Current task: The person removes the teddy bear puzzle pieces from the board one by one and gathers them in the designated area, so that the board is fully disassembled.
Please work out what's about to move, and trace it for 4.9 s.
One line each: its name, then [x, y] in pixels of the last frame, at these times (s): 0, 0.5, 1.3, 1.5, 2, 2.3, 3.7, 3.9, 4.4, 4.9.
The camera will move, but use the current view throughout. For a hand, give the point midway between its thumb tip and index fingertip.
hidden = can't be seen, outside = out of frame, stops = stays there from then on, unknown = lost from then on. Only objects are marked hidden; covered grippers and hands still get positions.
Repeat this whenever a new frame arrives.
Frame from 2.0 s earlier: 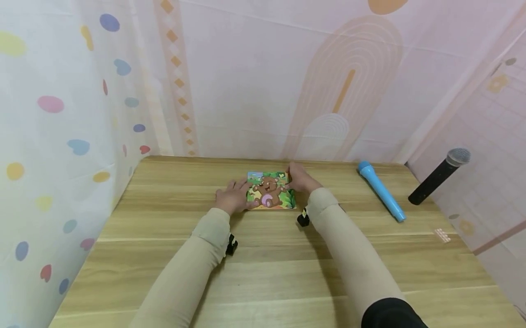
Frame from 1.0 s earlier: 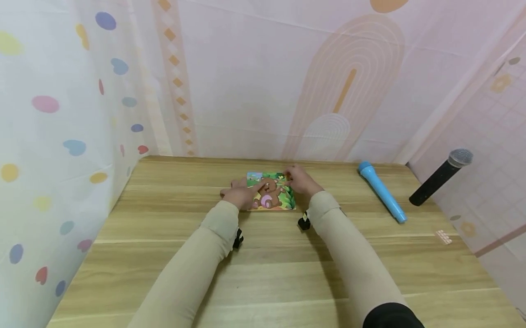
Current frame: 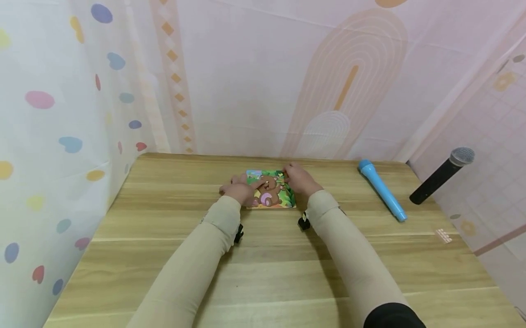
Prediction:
green and yellow corner puzzle piece: [283, 174] [291, 174] [337, 176] [343, 178] stops
right hand: [272, 175] [283, 173] [327, 174] [332, 176] [337, 177] [338, 177] [265, 177] [264, 176] stops

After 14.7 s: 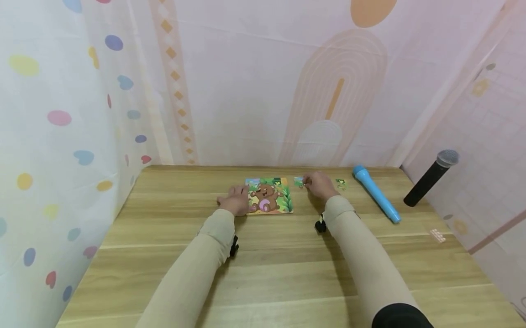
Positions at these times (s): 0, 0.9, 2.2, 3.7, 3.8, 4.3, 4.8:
bear paw and leaves puzzle piece: [282, 192] [282, 192] [281, 191] [280, 191] [280, 191] [285, 190] [297, 191]
right hand: [291, 184] [271, 194] [271, 192] [270, 190] [270, 190] [276, 189] [287, 189]

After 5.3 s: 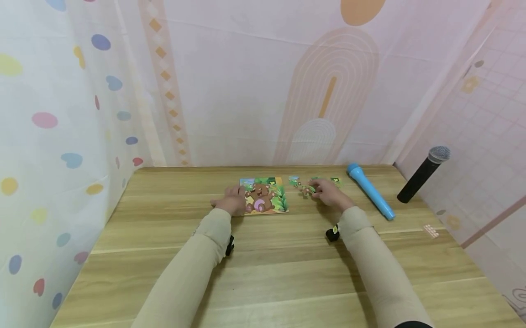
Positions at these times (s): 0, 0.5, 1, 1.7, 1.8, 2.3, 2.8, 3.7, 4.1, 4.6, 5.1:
bear paw and leaves puzzle piece: [307, 191] [327, 191] [339, 194] stops
right hand: [298, 189] [317, 190] [328, 192] [331, 194] [331, 194] [331, 195] [329, 187] [267, 190] [257, 193] stops

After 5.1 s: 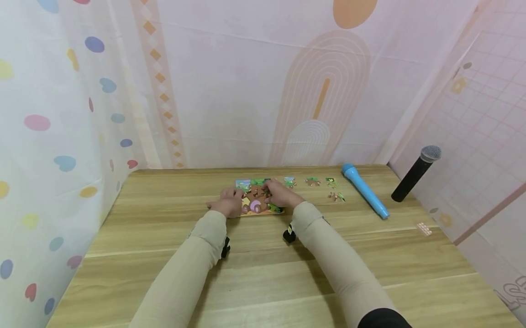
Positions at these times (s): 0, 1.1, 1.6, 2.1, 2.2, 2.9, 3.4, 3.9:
brown bear face puzzle piece: [259, 193] [259, 193] [258, 192] [258, 192] [257, 191] [259, 191] [266, 189] [279, 191]
right hand: [250, 195] [251, 193] [250, 193] [251, 193] [251, 192] [252, 192] [260, 189] [274, 190]

